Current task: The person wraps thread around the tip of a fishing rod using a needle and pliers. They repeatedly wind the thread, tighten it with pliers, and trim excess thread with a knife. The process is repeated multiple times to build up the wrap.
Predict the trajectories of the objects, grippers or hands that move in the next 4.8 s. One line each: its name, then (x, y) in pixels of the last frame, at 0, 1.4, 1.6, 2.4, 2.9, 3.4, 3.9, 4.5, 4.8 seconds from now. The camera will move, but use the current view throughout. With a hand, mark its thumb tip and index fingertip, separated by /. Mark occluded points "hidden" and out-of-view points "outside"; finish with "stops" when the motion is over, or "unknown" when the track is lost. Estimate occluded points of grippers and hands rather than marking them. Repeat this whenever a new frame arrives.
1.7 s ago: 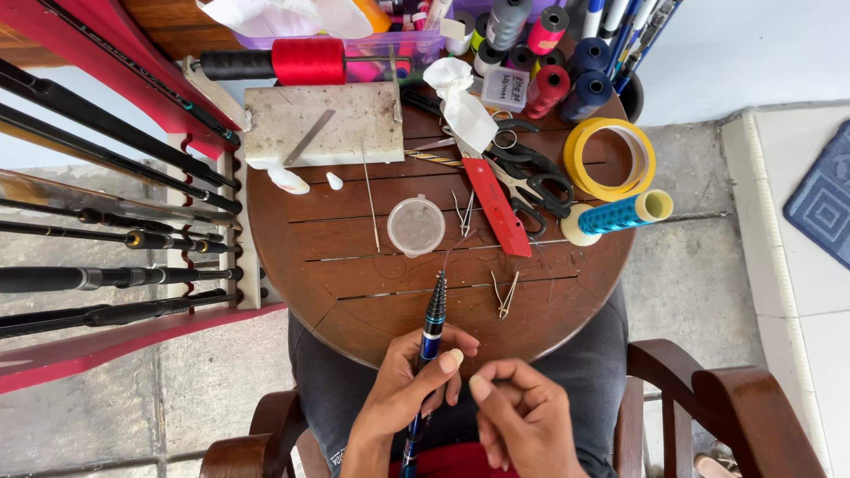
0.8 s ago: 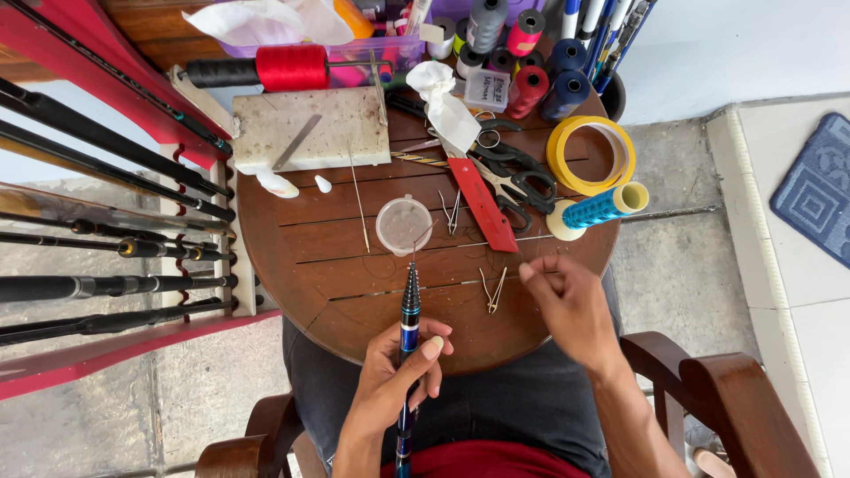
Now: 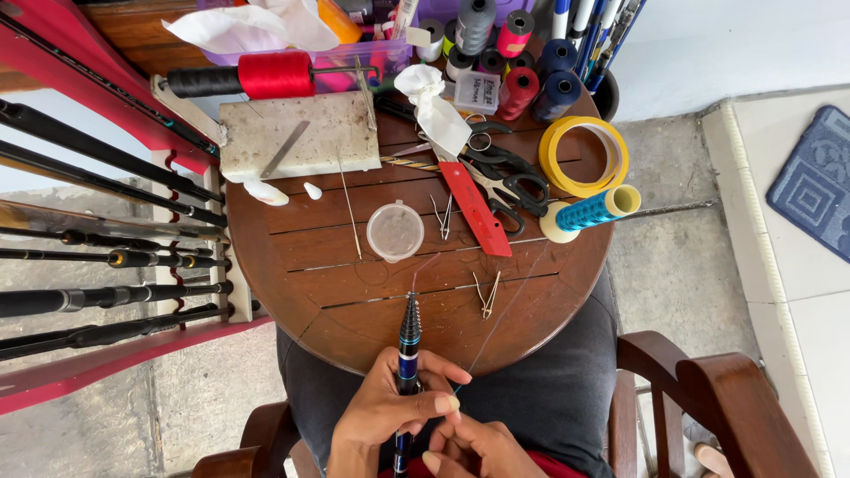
blue and black telescopic fishing rod: (405, 392) (293, 453) (356, 413) (365, 392) (372, 389) (371, 391) (375, 388) (398, 405) (410, 393)
strand of blue thread: (486, 340) (449, 364) (415, 366) (416, 379) (425, 379) (436, 379) (469, 357) (458, 323) (445, 323)
left hand: (453, 397)/(468, 379) outside/(335, 454) (395, 414)/(392, 387) (408, 379)/(405, 354) (413, 377)/(413, 350) (413, 375)/(413, 351) (393, 357)/(407, 351) (421, 360)/(444, 359) (422, 362)/(454, 359)
right hand: (425, 458)/(436, 456) (534, 294)/(528, 273) (535, 314)/(532, 272) (426, 385)/(417, 375) (440, 389)/(428, 361) (456, 384)/(455, 388) (491, 365)/(490, 356) (478, 332)/(475, 325) (464, 330)/(456, 324)

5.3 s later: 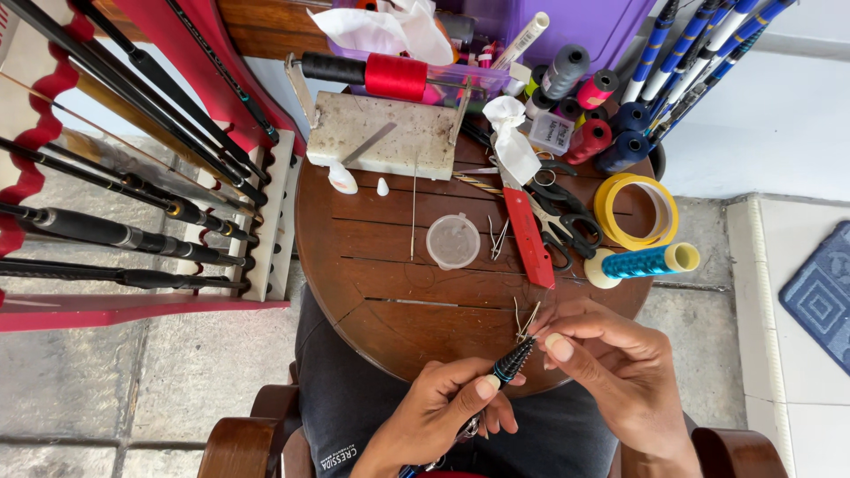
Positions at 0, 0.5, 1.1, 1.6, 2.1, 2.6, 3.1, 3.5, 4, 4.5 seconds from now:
blue and black telescopic fishing rod: (471, 409) (478, 404) (492, 381) (497, 372) (503, 386) (519, 391) (520, 366) (534, 362) (540, 366) (540, 371)
strand of blue thread: (539, 339) (537, 332) (542, 318) (544, 302) (547, 337) (573, 338) (603, 316) (600, 318) (597, 314) (596, 311)
left hand: (494, 385)/(524, 385) (508, 388)/(510, 391) (542, 348)/(540, 328) (545, 336)/(547, 323) (539, 348)/(546, 346) (562, 354)/(563, 347) (569, 320)/(567, 307) (577, 319)/(572, 310) (575, 321)/(578, 296) (576, 323)/(582, 297)
right hand: (554, 347)/(540, 342) (553, 344)/(539, 329) (563, 331)/(549, 318) (573, 318)/(560, 308) (566, 350)/(555, 326) (586, 337)/(590, 314) (614, 331)/(626, 319) (614, 329)/(628, 318) (609, 322)/(620, 318) (606, 323)/(618, 318)

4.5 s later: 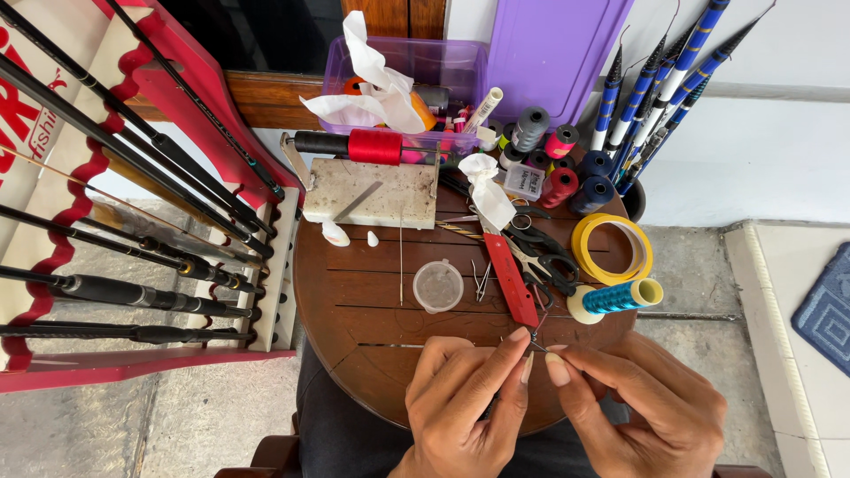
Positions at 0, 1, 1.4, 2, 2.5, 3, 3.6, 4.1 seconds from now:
blue and black telescopic fishing rod: (490, 405) (489, 414) (481, 417) (469, 414) (459, 418) (455, 413) (463, 403) (479, 406)
strand of blue thread: (541, 348) (536, 355) (525, 368) (501, 378) (486, 383) hidden hidden hidden
left hand: (523, 359)/(521, 336) (524, 383)/(525, 349) (515, 379)/(521, 345) (504, 367)/(501, 332) (495, 371)/(493, 336) (488, 366)/(482, 330) (514, 364)/(509, 333) (537, 372)/(529, 341)
right hand: (550, 358)/(560, 354) (542, 357)/(548, 347) (519, 374)/(523, 364) (498, 388)/(505, 376) (486, 395)/(485, 382) (505, 394)/(513, 367) (560, 276)/(555, 271) (386, 268)/(389, 256)

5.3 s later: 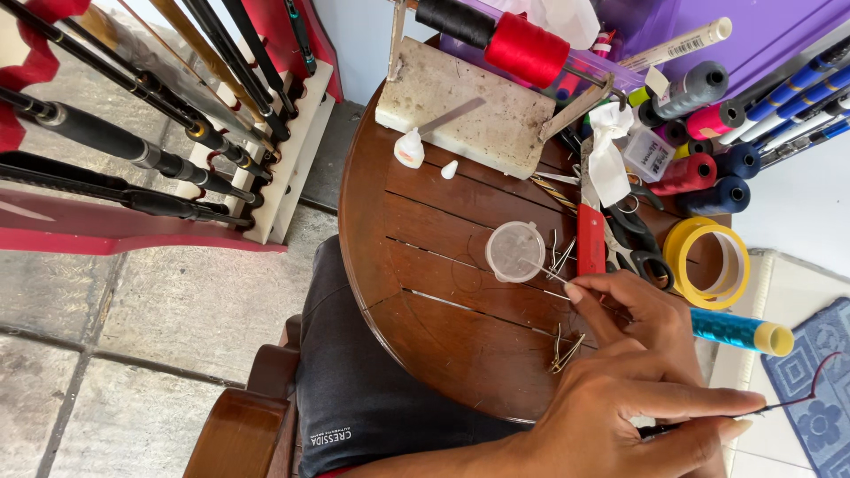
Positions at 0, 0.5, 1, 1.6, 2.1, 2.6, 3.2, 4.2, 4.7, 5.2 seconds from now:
blue and black telescopic fishing rod: (647, 432) (640, 424) (644, 430) (586, 375) (608, 403) (607, 403) (604, 405) (615, 449) (607, 452) (607, 455)
long thin metal needle: (590, 295) (564, 287) (566, 294) (720, 371) (718, 400) (716, 399) (716, 403) (566, 235) (480, 194) (481, 196)
left hand: (703, 396)/(746, 382) (719, 393)/(746, 377) (717, 397)/(752, 381) (668, 350)/(677, 313) (689, 380)/(699, 341) (688, 376)/(698, 343) (686, 377)/(696, 340) (717, 433)/(726, 400) (708, 431)/(718, 377) (706, 419)/(711, 384)
right hand: (570, 291)/(575, 292) (554, 292)/(562, 285) (556, 299)/(564, 291) (738, 382)/(740, 376) (745, 425)/(753, 418) (745, 424)/(744, 418) (750, 430)/(749, 424) (578, 216)/(575, 227) (484, 174)/(481, 195) (501, 168)/(518, 212)

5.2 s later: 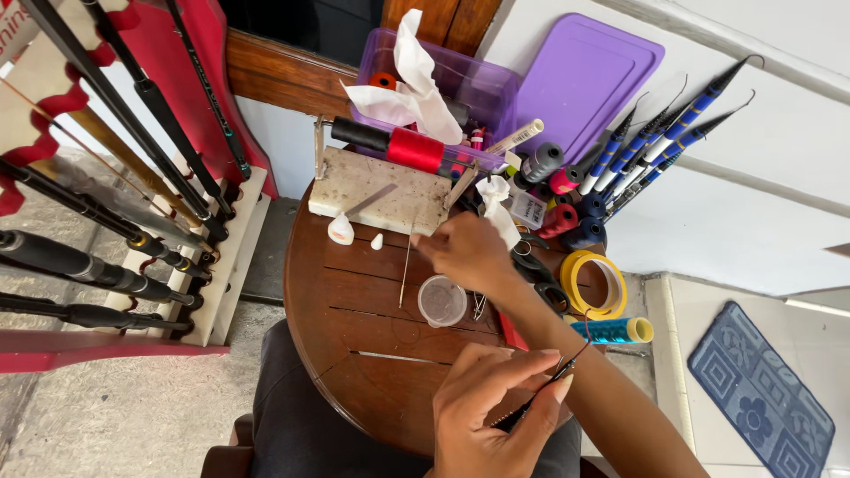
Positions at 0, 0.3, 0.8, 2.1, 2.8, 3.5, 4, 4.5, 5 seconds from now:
blue and black telescopic fishing rod: (507, 421) (512, 409) (525, 406) (560, 415) (557, 419) (552, 417) (549, 421) stops
strand of blue thread: hidden hidden hidden (592, 378) (591, 379) (594, 373) (592, 371) (579, 376) (568, 397)
left hand: (564, 377)/(556, 349) (564, 370)/(556, 338) (568, 376)/(551, 340) (591, 373)/(589, 354) (588, 373)/(589, 354) (585, 371)/(590, 349) (588, 385)/(588, 357) (586, 395)/(587, 367) (585, 390)/(586, 365)
right hand: (414, 235)/(435, 267) (550, 256)/(553, 282) (605, 385)/(537, 332) (596, 390)/(600, 389) (597, 391)/(596, 385) (602, 386)/(599, 377) (601, 384)/(599, 374) (581, 388)/(575, 380) (557, 411)/(555, 401)

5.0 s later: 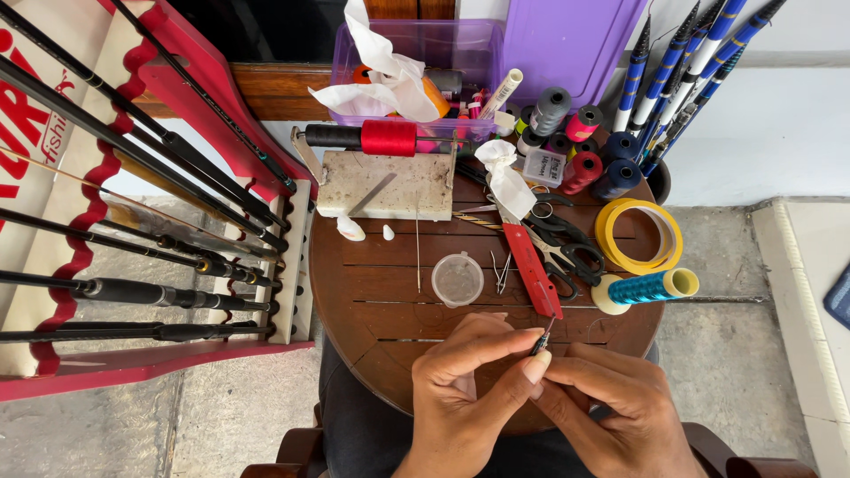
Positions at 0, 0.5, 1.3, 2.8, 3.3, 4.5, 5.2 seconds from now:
blue and black telescopic fishing rod: (495, 402) (508, 430) (490, 436) (503, 425) (450, 402) (467, 407) (468, 409)
long thin metal needle: (418, 243) (418, 243) (417, 250) (502, 312) (629, 371) (619, 401) (622, 403)
left hand: (542, 363)/(538, 336) (569, 384)/(564, 363) (548, 389)/(539, 371) (552, 385)/(552, 364) (505, 358)/(495, 336) (522, 361)/(513, 340) (525, 367)/(516, 342)
right hand: (530, 385)/(528, 374) (465, 263)/(451, 246) (389, 257)/(398, 253) (475, 318)/(477, 310) (628, 378)/(639, 371) (613, 404)/(635, 398) (614, 409)/(635, 400)

